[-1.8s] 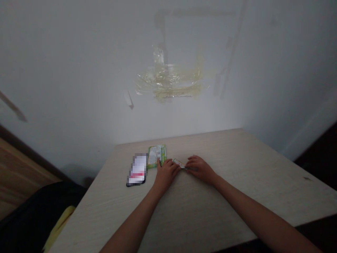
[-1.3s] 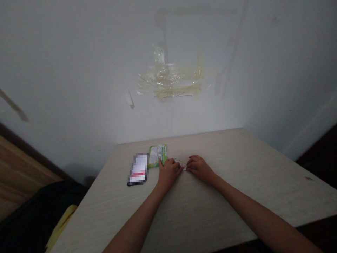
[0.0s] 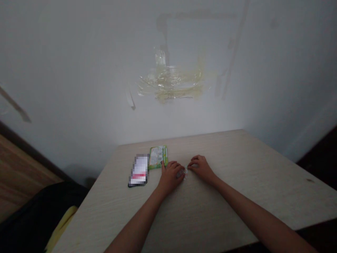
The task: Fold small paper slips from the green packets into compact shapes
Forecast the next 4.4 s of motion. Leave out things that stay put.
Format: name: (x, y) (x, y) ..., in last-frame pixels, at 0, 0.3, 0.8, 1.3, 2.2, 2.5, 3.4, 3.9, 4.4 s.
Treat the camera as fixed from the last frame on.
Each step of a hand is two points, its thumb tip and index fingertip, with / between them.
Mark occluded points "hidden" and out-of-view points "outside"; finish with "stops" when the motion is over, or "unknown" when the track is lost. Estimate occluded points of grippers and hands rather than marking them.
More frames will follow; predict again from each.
right hand: (189, 167)/(188, 166) (190, 167)/(188, 166) (190, 169)/(188, 168) (189, 170)/(186, 170) (189, 167)/(186, 167) (189, 166)/(186, 164) (190, 172)/(185, 170) (190, 174)/(186, 173) (189, 169)/(186, 168)

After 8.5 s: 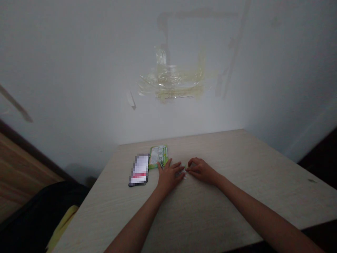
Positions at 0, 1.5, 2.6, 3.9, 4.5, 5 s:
left hand: (185, 174)/(185, 167) (181, 172)/(183, 167) (184, 175)/(186, 171) (179, 171)/(178, 167) (179, 171)/(177, 167) (180, 172)/(179, 170)
right hand: (189, 173)/(186, 172) (191, 170)/(186, 168) (191, 168)/(186, 163) (193, 167)/(189, 166) stops

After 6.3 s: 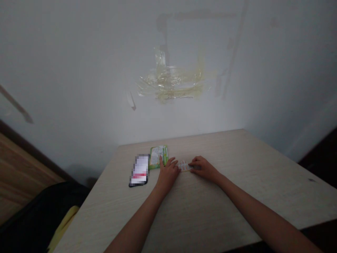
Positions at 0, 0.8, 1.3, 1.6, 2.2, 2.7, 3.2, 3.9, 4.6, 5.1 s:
right hand: (192, 171)/(188, 166) (191, 169)/(187, 164) (190, 169)/(187, 164) (190, 170)/(187, 165) (188, 171)/(187, 168) (188, 169)/(187, 169) (190, 167)/(188, 165) (190, 164)/(188, 162) (188, 166)/(188, 165) (187, 166)/(189, 166)

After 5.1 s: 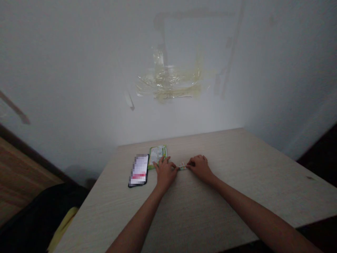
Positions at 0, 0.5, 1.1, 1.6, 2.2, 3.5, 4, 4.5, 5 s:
left hand: (178, 168)/(176, 169) (181, 171)/(186, 168) stops
right hand: (187, 165)/(189, 165) (188, 164)/(188, 163) (189, 166)/(186, 164) (187, 169)/(185, 168) (187, 165)/(185, 163) (188, 161)/(185, 158) (186, 162)/(184, 159) (187, 167)/(184, 168) (188, 173)/(186, 174)

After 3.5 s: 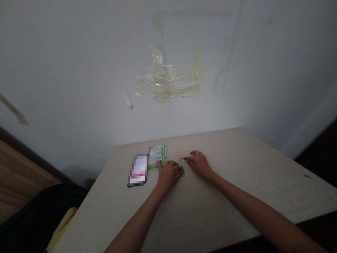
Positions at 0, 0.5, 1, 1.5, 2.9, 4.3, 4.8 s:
right hand: (187, 160)/(185, 157) (186, 161)/(183, 159) (186, 166)/(183, 167) (187, 172)/(186, 174) (187, 172)/(186, 173) (186, 163)/(183, 160) (186, 166)/(184, 165)

